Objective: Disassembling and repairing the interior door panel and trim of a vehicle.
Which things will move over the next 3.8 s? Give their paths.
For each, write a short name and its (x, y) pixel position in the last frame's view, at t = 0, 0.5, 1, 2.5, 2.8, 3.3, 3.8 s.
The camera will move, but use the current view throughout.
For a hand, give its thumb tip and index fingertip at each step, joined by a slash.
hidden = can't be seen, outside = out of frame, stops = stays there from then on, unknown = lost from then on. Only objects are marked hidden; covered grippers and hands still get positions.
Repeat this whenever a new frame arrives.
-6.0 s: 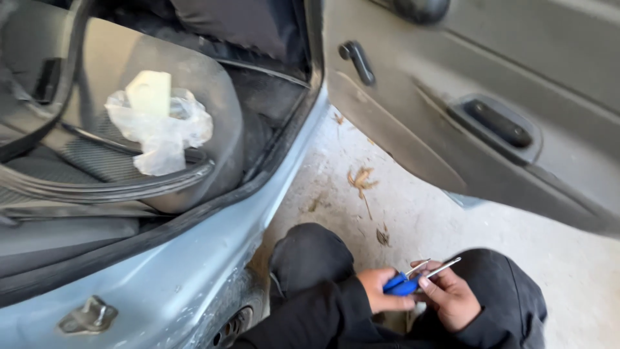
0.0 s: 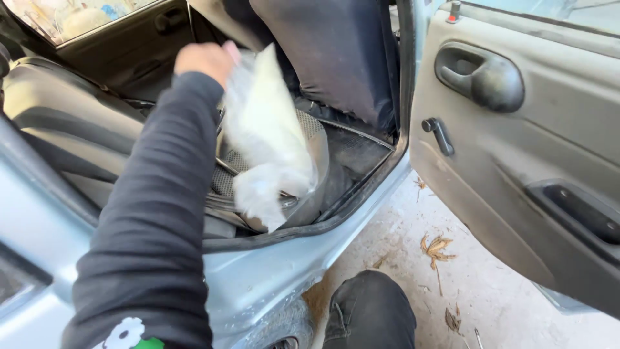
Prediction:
blue-handled flathead screwdriver: hidden hidden outside (484, 292) (497, 337) outside outside
blue-handled Phillips screwdriver: hidden hidden hidden (468, 297) (486, 335) outside outside
translucent plastic bag with pale contents: (266, 136) (266, 149) (323, 202) (418, 311) outside outside outside
left hand: (232, 63)/(220, 67) (246, 49)/(240, 56) (284, 178)/(282, 164) (447, 257)/(432, 253) (422, 326)/(427, 322) outside outside

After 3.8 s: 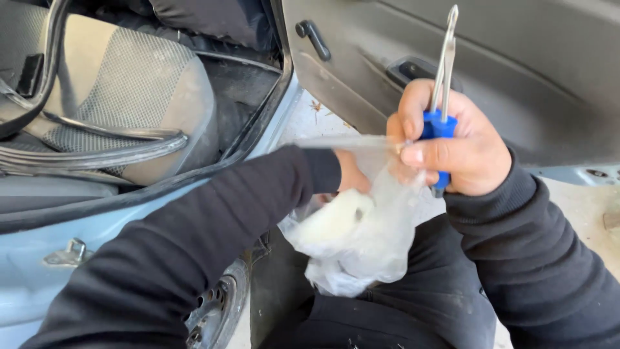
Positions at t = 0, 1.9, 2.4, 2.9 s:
translucent plastic bag with pale contents: (354, 223) (166, 26) hidden hidden
left hand: (366, 209)/(355, 208) outside unknown

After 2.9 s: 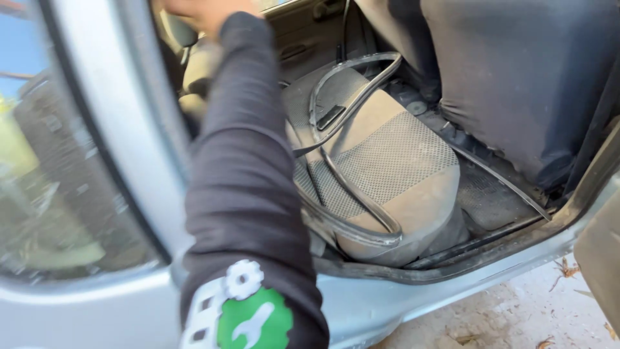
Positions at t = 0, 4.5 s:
left hand: outside (512, 300)/(507, 281)

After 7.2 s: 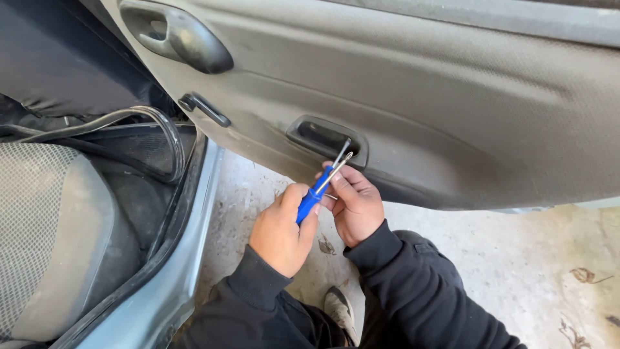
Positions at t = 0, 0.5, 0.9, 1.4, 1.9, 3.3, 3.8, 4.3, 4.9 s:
blue-handled flathead screwdriver: (329, 173) (356, 187) (348, 203) (349, 202) (350, 219) hidden (126, 182) (56, 264) (56, 264)
blue-handled Phillips screwdriver: (312, 199) (313, 213) (327, 174) (333, 172) (330, 175) hidden hidden hidden (324, 211)
left hand: (317, 209)/(306, 194) (325, 222)/(313, 204) (327, 198)/(315, 166) (328, 198)/(315, 166) (329, 191)/(323, 175) (344, 262)/(347, 255) (156, 190)/(159, 184) (92, 230)/(59, 221) (321, 265)/(318, 222)
right hand: (339, 176)/(328, 166) (349, 194)/(338, 185) (333, 195)/(322, 191) (334, 195)/(324, 195) (344, 223)/(336, 218) unknown

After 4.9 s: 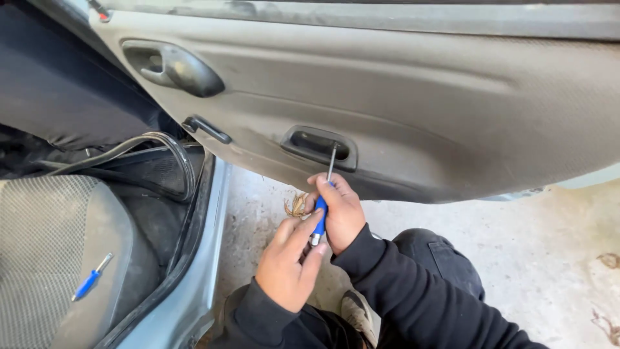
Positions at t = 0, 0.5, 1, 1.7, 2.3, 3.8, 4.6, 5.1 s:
blue-handled Phillips screwdriver: (323, 202) (324, 196) (322, 193) (320, 188) (320, 177) (311, 188) (313, 190) (309, 184)
left hand: (323, 250)/(317, 211) (316, 243)/(318, 211) (312, 241)/(315, 210) (304, 236)/(310, 203) (315, 194)/(303, 197) (276, 184)/(265, 200) (301, 205)/(299, 209) (306, 209)/(286, 203)

